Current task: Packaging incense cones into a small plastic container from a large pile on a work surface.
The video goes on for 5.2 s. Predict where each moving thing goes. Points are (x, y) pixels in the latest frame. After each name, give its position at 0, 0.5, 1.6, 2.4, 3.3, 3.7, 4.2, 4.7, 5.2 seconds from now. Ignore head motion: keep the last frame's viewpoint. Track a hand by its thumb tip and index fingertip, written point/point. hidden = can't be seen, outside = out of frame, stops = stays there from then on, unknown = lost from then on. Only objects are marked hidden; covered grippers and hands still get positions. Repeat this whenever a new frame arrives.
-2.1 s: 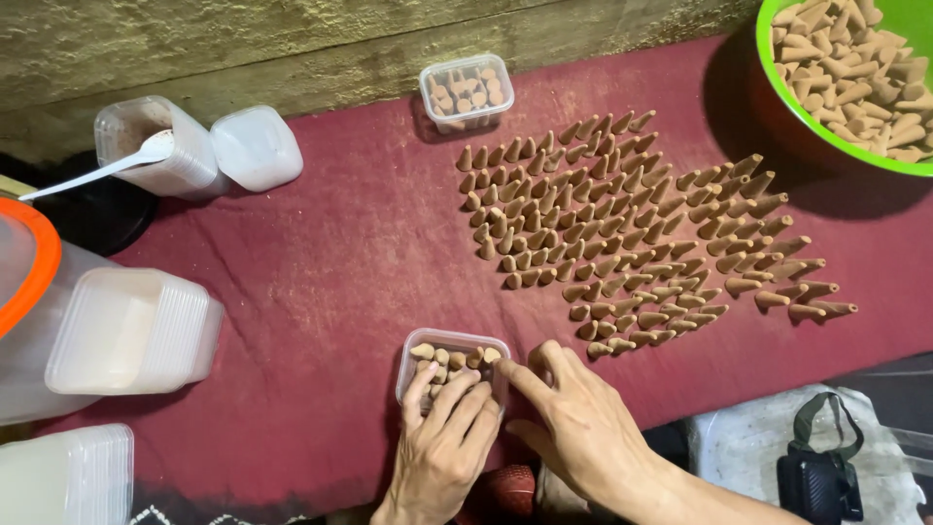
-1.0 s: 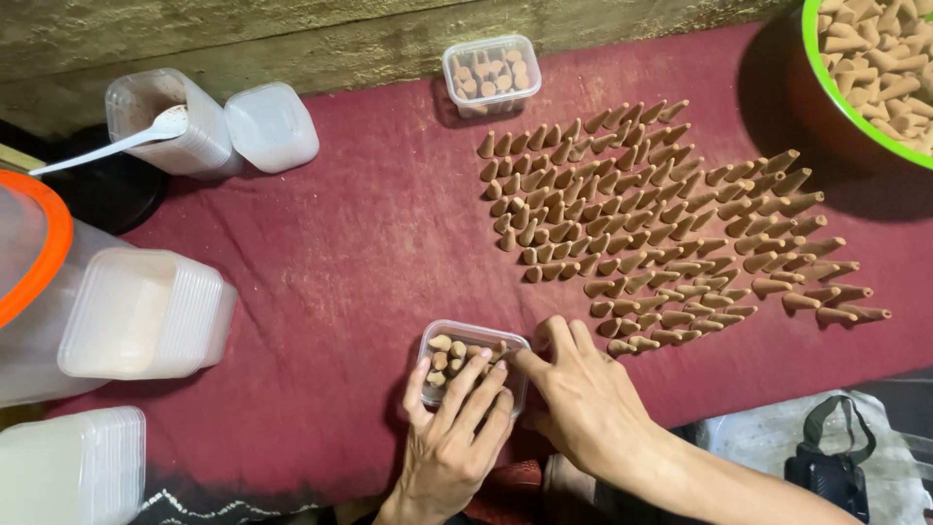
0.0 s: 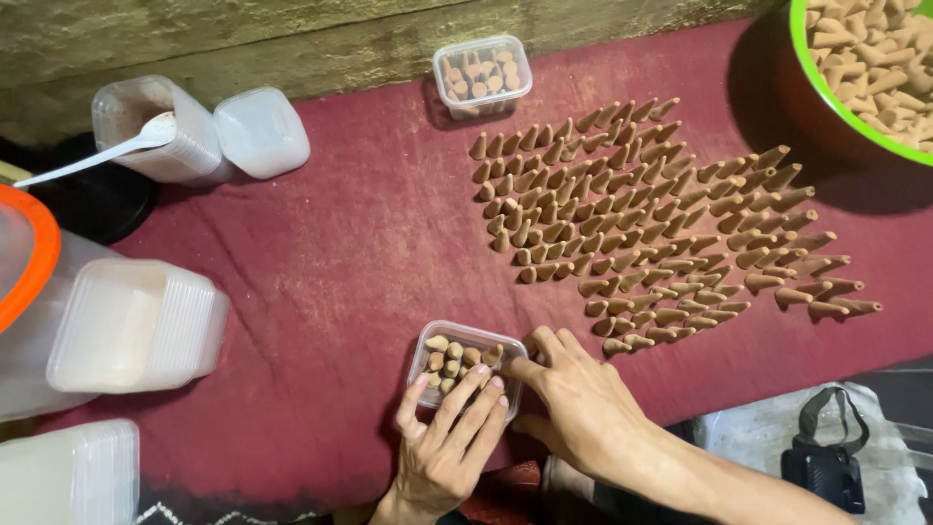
small clear plastic container being filled: (466, 372) (472, 377) (501, 384) (703, 416) (703, 411) (703, 409) (702, 407) (698, 403) (695, 400)
tan incense cone: (792, 296) (792, 296) (792, 296) (792, 296) (823, 317) (821, 401) (797, 420) (738, 413) hidden
left hand: (495, 414)/(508, 405) (509, 420)/(514, 414) (562, 421)/(550, 417) (765, 474)/(740, 474) (762, 467)/(729, 468) (752, 464)/(727, 473) (749, 465)/(719, 469) (731, 460)/(723, 462) (721, 459)/(715, 463)
right hand: (518, 423)/(499, 360) (512, 432)/(518, 390) (732, 343)/(746, 324) (798, 312)/(815, 297) (818, 322)/(833, 318) (824, 406)/(819, 399) (797, 434)/(795, 403) (754, 458)/(727, 412) (729, 435)/(733, 437)

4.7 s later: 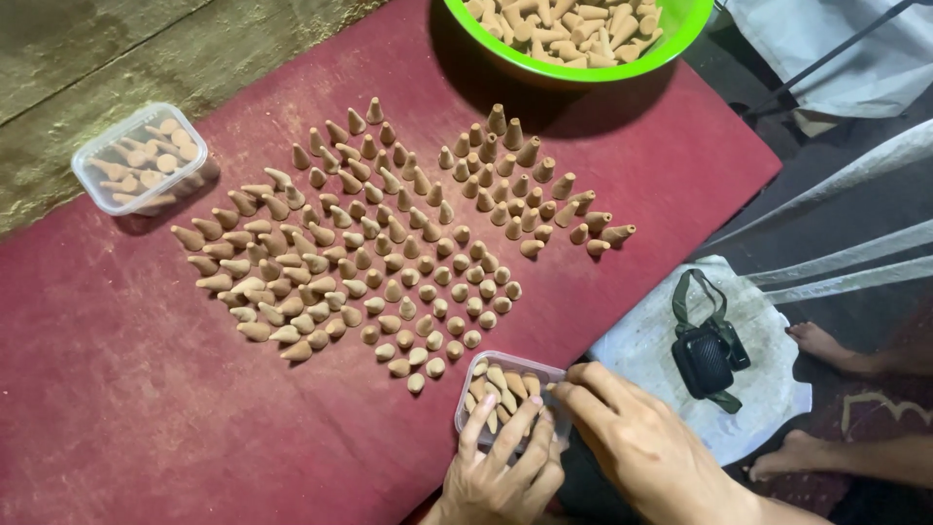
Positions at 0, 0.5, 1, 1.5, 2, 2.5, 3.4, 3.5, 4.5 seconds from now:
tan incense cone: (596, 248) (596, 248) (596, 248) (596, 248) (596, 248) (596, 248) (599, 246) (599, 245) (560, 386)
right hand: (579, 430)/(547, 393) (553, 417)/(558, 416) (551, 419)/(553, 415) (577, 437)/(550, 395) (558, 435)/(543, 392) (557, 435)/(554, 384) (596, 258)/(607, 241) (594, 253)/(605, 242) (560, 410)/(564, 402)

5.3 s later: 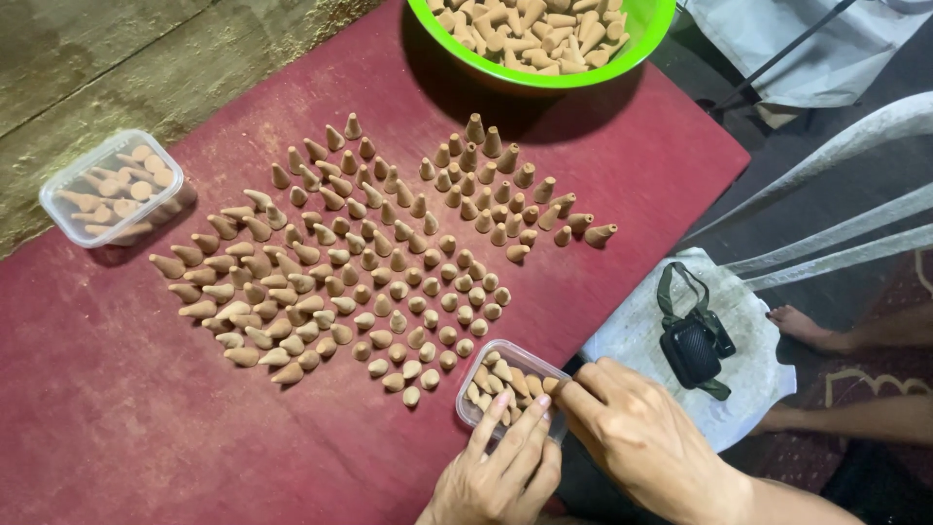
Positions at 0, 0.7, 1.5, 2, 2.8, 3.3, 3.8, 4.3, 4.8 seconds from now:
left hand: (543, 453)/(553, 449) (545, 449)/(553, 450) (541, 455)/(552, 445) (543, 453)/(552, 446) (544, 447)/(551, 447) (546, 456)/(552, 446) (545, 454)/(550, 450) (545, 446)/(537, 433) (544, 444)/(530, 412)
right hand: (558, 413)/(559, 402) (566, 417)/(560, 408) (562, 409)/(556, 406) (569, 403)/(569, 406) (551, 392)/(561, 401) (555, 392)/(544, 398) (556, 391)/(556, 403) (557, 400)/(554, 397) (553, 447)/(526, 417)

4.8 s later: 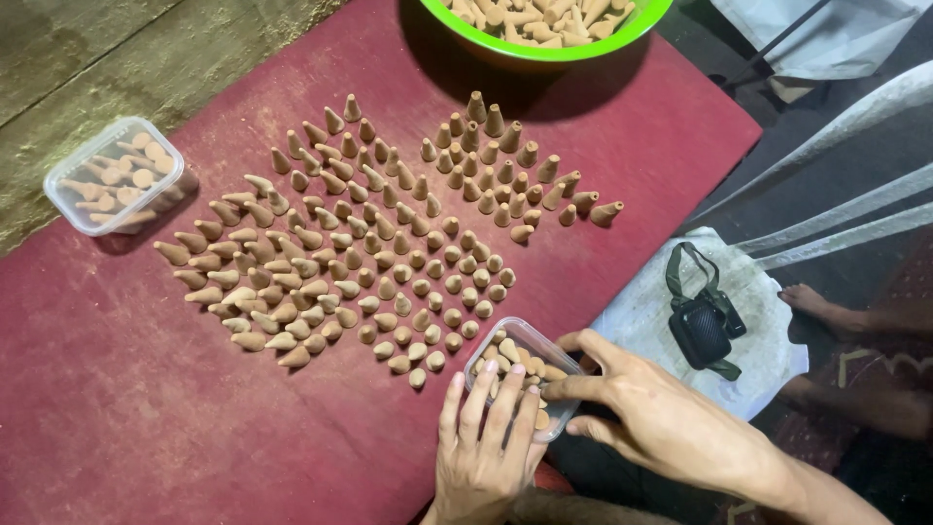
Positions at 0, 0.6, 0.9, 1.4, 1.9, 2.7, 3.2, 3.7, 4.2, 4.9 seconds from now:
small clear plastic container being filled: (523, 378) (522, 377) (521, 375) (521, 376) (522, 376) (521, 379) (522, 380) (523, 378) (523, 378) (528, 408)
left hand: (549, 424)/(535, 393) (528, 431)/(547, 404) (528, 422)/(545, 405) (522, 421)/(542, 409) (521, 420)/(541, 409) (524, 420)/(542, 412) (540, 427)/(542, 406) (542, 425)/(538, 404) (543, 427)/(525, 407) (553, 455)/(503, 419)
right hand: (558, 427)/(531, 398) (557, 425)/(531, 389) (556, 426)/(533, 388) (551, 390)/(557, 403) (566, 388)/(534, 384) (543, 398)/(564, 404) (544, 402)/(564, 403) (561, 405)/(555, 398) (569, 405)/(567, 392) (586, 411)/(607, 417)

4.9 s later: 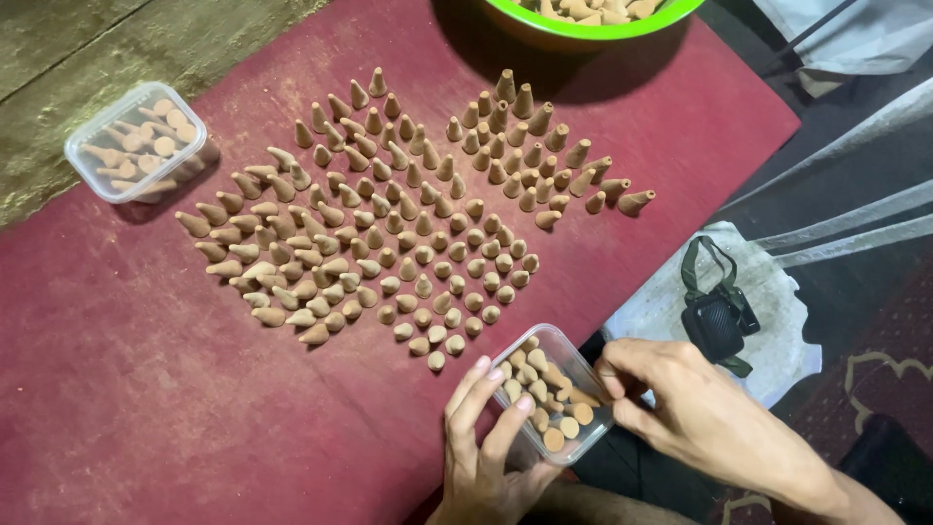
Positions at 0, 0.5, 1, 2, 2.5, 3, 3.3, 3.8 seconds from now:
small clear plastic container being filled: (551, 394) (434, 458) (384, 469) (382, 469) (380, 465) (388, 458) stops
left hand: (575, 441)/(526, 403) (477, 491)/(391, 499) (417, 506)/(333, 521) (391, 501)/(339, 514) (404, 503)/(336, 507) (430, 500)/(344, 475) (433, 522)/(341, 465) (341, 486)/(336, 471)
right hand: (608, 399)/(630, 405) (460, 472)/(489, 459) (392, 474)/(411, 445) (401, 474)/(392, 442) (410, 470)/(407, 448) (393, 478)/(396, 445) (387, 472)/(389, 439) (358, 458)/(361, 432)

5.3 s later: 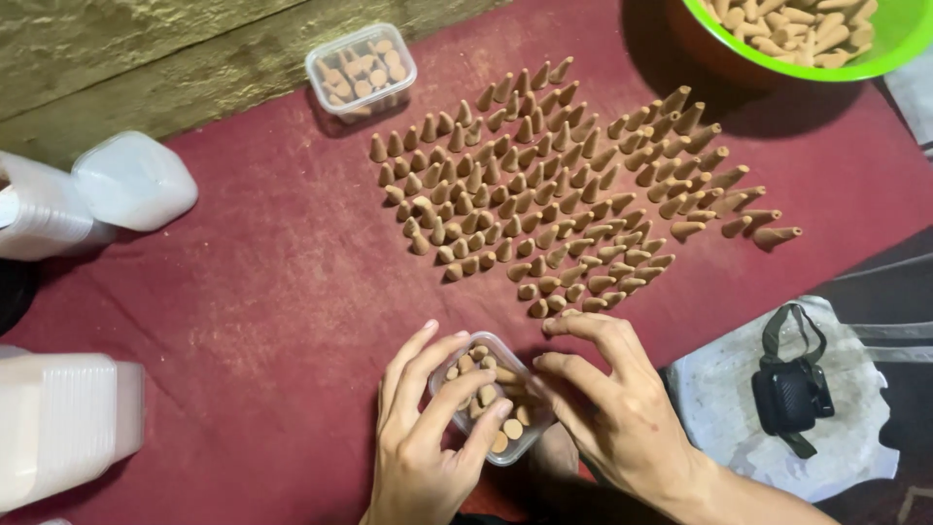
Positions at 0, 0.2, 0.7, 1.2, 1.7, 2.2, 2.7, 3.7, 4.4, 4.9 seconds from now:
left hand: (502, 396)/(492, 378) (564, 390)/(555, 368) (705, 285)/(711, 255) (689, 242)/(705, 228) (674, 306)/(706, 285) (505, 408)/(532, 384) (471, 445)/(498, 415) (487, 432)/(501, 404) (485, 429)/(493, 399) (479, 424)/(489, 399)
right hand: (536, 387)/(540, 358) (589, 356)/(590, 330) (716, 240)/(727, 229) (704, 236)/(708, 224) (696, 288)/(705, 277) (554, 395)/(541, 364) (515, 433)/(504, 404) (505, 425)/(498, 394) (502, 417)/(512, 403) (496, 411)/(513, 402)

